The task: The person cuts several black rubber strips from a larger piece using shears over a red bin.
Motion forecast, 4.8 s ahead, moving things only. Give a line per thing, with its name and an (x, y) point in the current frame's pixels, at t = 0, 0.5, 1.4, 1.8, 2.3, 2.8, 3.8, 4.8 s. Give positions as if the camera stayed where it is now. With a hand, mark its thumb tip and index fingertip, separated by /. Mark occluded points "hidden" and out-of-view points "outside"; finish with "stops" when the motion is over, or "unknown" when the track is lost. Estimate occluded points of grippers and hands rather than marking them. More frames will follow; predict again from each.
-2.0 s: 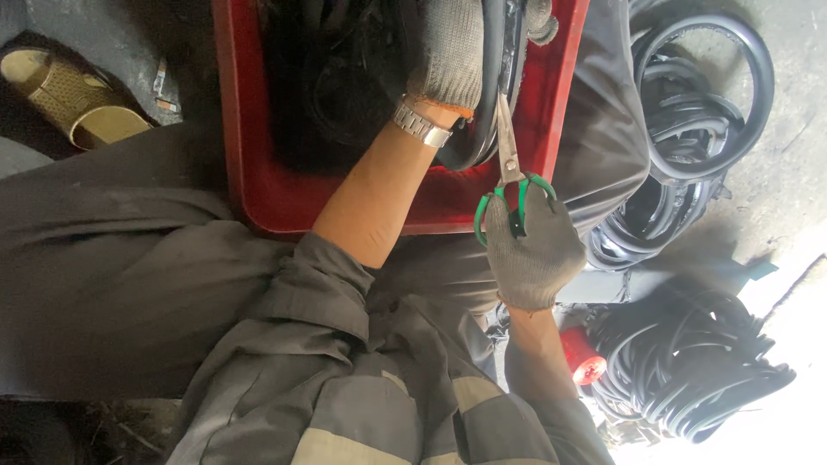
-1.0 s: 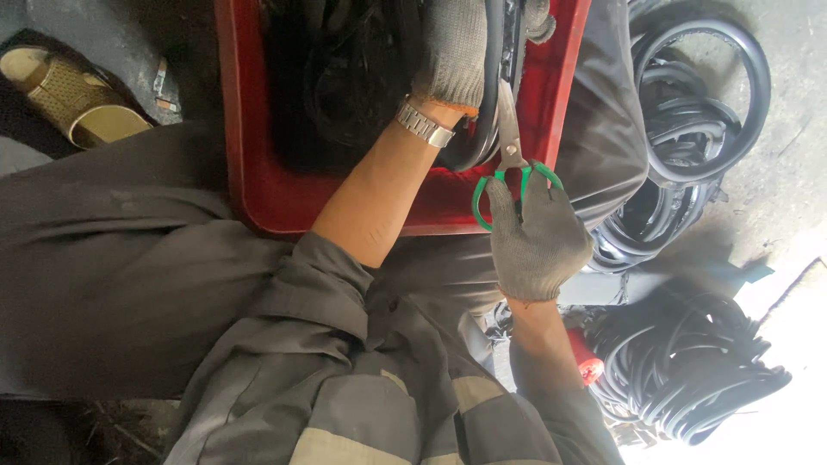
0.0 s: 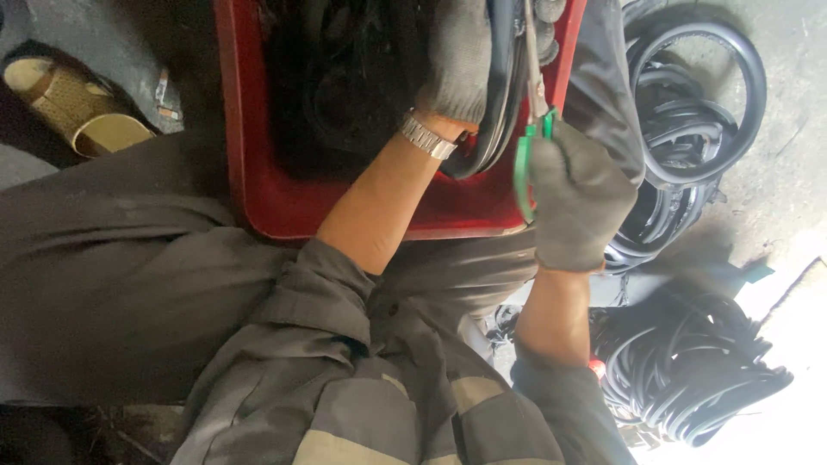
green-handled shears: (536, 98) (561, 142) (562, 207) (522, 210) (501, 184) (491, 169) (501, 147) (514, 121)
black rubber ring piece: (504, 67) (503, 68) (498, 77) (509, 61) (500, 61) (486, 61) stops
left hand: outside/(531, 1) outside outside/(499, 31) outside outside/(503, 3) outside outside/(488, 3) outside/(485, 8)
right hand: (540, 142)/(542, 136) (580, 183)/(554, 159) (572, 222)/(545, 219) (523, 241)/(525, 223) (482, 215)/(508, 197) (473, 195)/(503, 169) (482, 180)/(518, 158) (494, 162)/(529, 144)

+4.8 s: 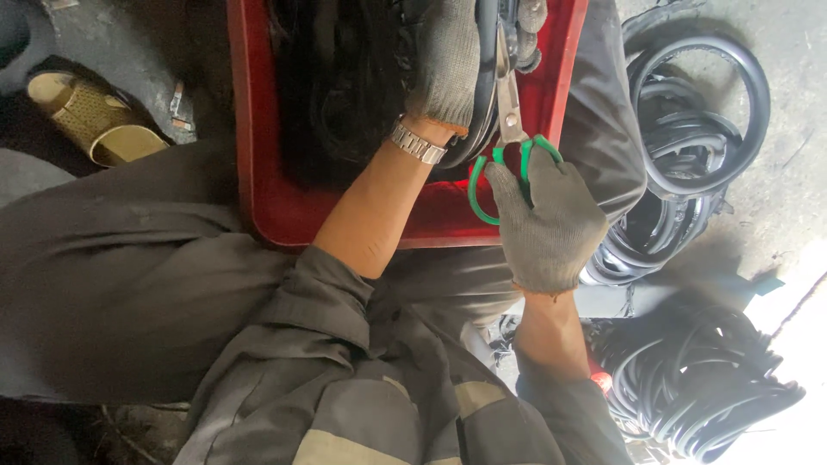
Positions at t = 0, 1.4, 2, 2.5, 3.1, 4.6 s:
green-handled shears: (512, 125) (531, 35) outside outside (547, 186) (528, 182)
black rubber ring piece: (492, 65) (495, 50) (500, 47) (502, 47) (508, 51) (530, 56)
left hand: outside/(485, 16) outside outside outside/(526, 2) outside outside
right hand: (492, 166)/(527, 148) (515, 98)/(549, 92) (534, 21)/(573, 24) outside (554, 232)/(562, 213) (510, 215)/(540, 197)

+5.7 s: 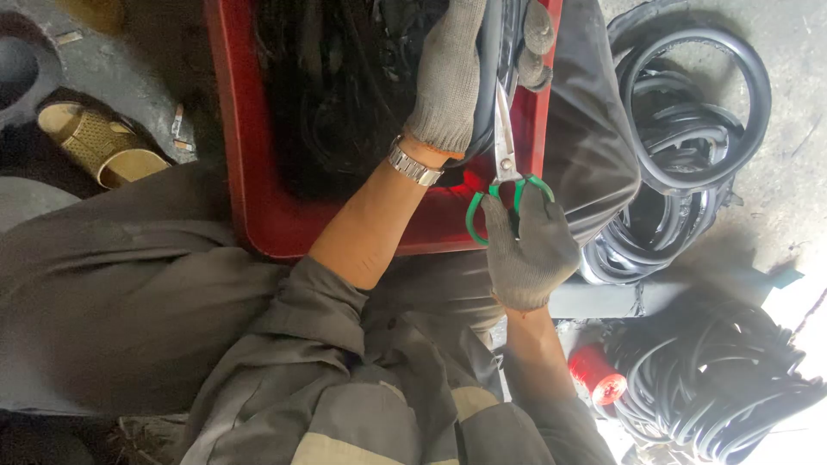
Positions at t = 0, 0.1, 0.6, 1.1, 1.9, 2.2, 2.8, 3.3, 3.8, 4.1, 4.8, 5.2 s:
green-handled shears: (507, 169) (507, 165) (515, 139) (524, 107) (536, 25) (544, 4) outside (509, 185) (501, 199) (496, 185) (488, 171) (500, 136)
black rubber ring piece: (499, 65) (497, 64) (496, 66) (498, 71) (492, 63) (493, 60) (473, 57) (482, 69) (492, 59) (492, 65) (476, 66) (521, 54)
left hand: outside/(500, 13) outside/(497, 17) outside/(522, 24) outside/(523, 22) outside/(499, 22) outside/(509, 4) outside outside outside/(511, 2) (464, 6)/outside (442, 5)/(466, 4) outside/(532, 9)
right hand: (484, 196)/(515, 182) (484, 193)/(518, 177) (492, 173)/(530, 155) (502, 154)/(541, 139) (523, 83)/(552, 74) (538, 47)/(562, 47) (508, 31)/(525, 21) (507, 219)/(523, 193) (484, 226)/(506, 207) (475, 209)/(502, 198) (471, 199)/(501, 179) (486, 173)/(509, 159)

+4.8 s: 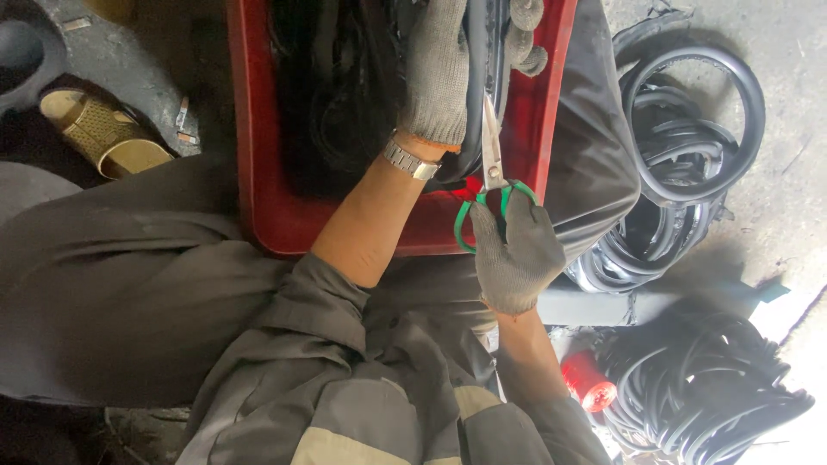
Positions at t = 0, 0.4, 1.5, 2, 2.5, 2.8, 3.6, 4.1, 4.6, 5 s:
green-handled shears: (494, 176) (507, 141) (499, 174) (497, 164) (503, 144) (508, 133) (554, 130) (504, 210) (499, 205) (495, 195)
black rubber ring piece: (485, 71) (532, 61) (487, 77) (483, 77) (485, 77) (490, 79) (497, 84) (480, 91) stops
left hand: (453, 10)/(478, 10) outside/(544, 17) (454, 9)/(479, 18) (448, 10)/(474, 18) outside/(486, 20) outside/(515, 28) outside/(525, 24) outside/(504, 12) outside/(501, 6) outside/(493, 7)
right hand: (475, 203)/(506, 184) (492, 177)/(515, 165) (480, 199)/(515, 184) (478, 190)/(513, 175) (484, 176)/(520, 159) (489, 166)/(523, 151) (571, 165)/(555, 151) (492, 244)/(513, 219) (479, 231)/(515, 212) (477, 224)/(513, 200)

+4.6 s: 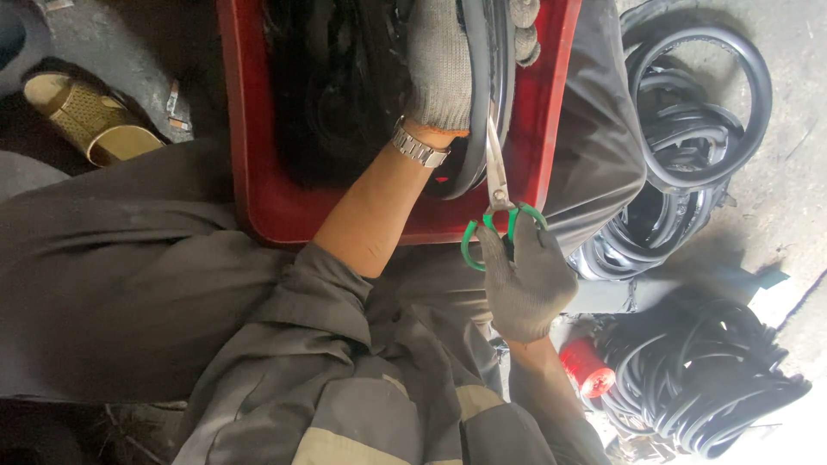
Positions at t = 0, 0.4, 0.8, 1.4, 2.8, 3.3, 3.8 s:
green-handled shears: (499, 199) (495, 190) (495, 180) (504, 154) (507, 24) outside (574, 105)
black rubber ring piece: (488, 84) (482, 82) (482, 82) (485, 84) (482, 78) (500, 75) (506, 81)
left hand: outside outside outside outside/(507, 12) outside/(472, 9) outside/(529, 28) outside
right hand: (479, 226)/(515, 207) (477, 219)/(513, 194) (478, 215)/(515, 188) (486, 198)/(524, 170) (495, 85)/(535, 72) outside (552, 141)/(551, 135)

